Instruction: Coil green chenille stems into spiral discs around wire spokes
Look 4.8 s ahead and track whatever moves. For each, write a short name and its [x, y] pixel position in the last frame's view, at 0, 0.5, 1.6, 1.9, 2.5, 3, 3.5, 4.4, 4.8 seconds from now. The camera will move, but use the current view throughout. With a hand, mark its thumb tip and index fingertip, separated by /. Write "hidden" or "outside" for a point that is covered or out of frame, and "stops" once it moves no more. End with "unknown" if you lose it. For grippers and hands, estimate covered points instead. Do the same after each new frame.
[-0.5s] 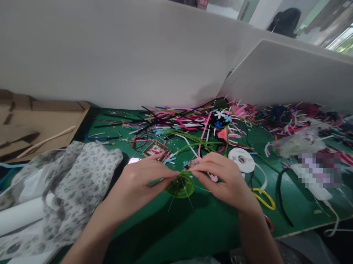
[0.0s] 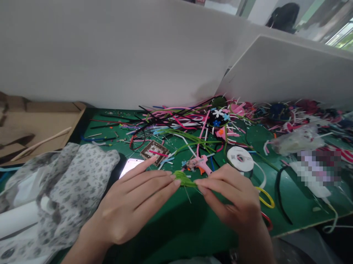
green chenille spiral disc with wire spokes: [185, 180] [186, 183] [177, 206] [180, 189] [180, 185] [183, 187] [183, 190] [181, 194] [180, 194]
left hand: [162, 193]/[179, 187] [163, 202]/[181, 192] [167, 205]/[173, 202] [174, 186]/[180, 185] [172, 182]/[176, 180] [174, 183]/[177, 181] [176, 185]/[179, 182] stops
right hand: [203, 185]/[196, 184] [202, 191]/[194, 190] [186, 199]/[178, 199] [188, 185]/[182, 183] [189, 182]/[181, 179] [190, 180]/[183, 180] [191, 181]/[184, 182] [185, 185]/[182, 184] [186, 185]/[182, 184]

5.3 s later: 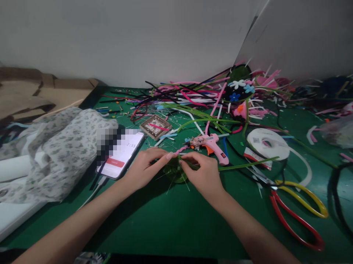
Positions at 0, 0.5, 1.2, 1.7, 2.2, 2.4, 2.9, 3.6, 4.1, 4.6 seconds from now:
left hand: [172, 155]/[175, 163] [173, 157]/[174, 164] [165, 146]/[166, 154] [167, 147]/[166, 143] [164, 146]/[166, 144] [164, 147]/[165, 143] [161, 153]/[166, 145] [165, 148]/[165, 141] [165, 151]/[168, 144] [175, 167]/[176, 155]
right hand: [184, 161]/[180, 159] [187, 161]/[183, 160] [182, 165]/[190, 164] [182, 164]/[189, 165] [182, 164]/[189, 164] [182, 164]/[189, 164] [182, 164]/[190, 165] [183, 164]/[190, 164] [185, 162]/[192, 163] [186, 160]/[192, 162]

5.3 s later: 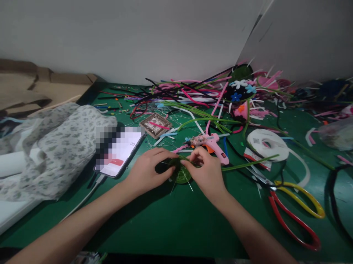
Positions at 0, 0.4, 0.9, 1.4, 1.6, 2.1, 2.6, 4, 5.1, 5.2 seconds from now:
right hand: [185, 161]/[192, 163] [184, 161]/[191, 163] [184, 162]/[191, 164] [184, 165]/[188, 164] [190, 160]/[189, 159] [190, 159]/[187, 161] [190, 160]/[188, 163] [192, 161]/[189, 162] stops

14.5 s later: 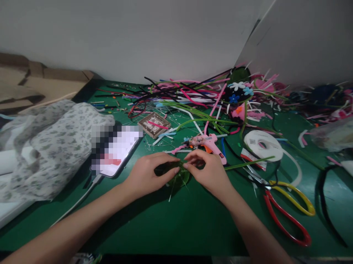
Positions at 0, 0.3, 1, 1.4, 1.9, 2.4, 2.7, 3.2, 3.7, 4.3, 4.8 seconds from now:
green chenille spiral disc with wire spokes: [179, 174] [175, 176] [171, 178] [174, 176] [173, 176] [175, 176] [177, 178] [177, 184] [177, 183] [175, 170] [176, 167]
pink hot glue gun: [209, 142] [209, 142] [209, 142] [209, 142] [209, 142] [209, 142] [209, 142] [209, 142] [209, 142] [211, 144] [218, 139]
left hand: [176, 169]/[180, 162] [173, 167]/[177, 161] [171, 165]/[171, 166] [173, 165]/[171, 166] [173, 166]/[171, 167] [176, 167]/[175, 164] [177, 169]/[176, 162] [171, 175]/[175, 172] [173, 175]/[171, 175] [170, 163]/[167, 166] [170, 162]/[167, 163]
right hand: [186, 165]/[185, 162] [182, 163]/[181, 161] [178, 169]/[177, 156] [186, 169]/[189, 156] [182, 170]/[197, 147] [187, 170]/[199, 145] [188, 170]/[194, 143] [184, 167]/[164, 141] [182, 167]/[161, 144] [206, 152]/[214, 145] [215, 147]/[225, 137]

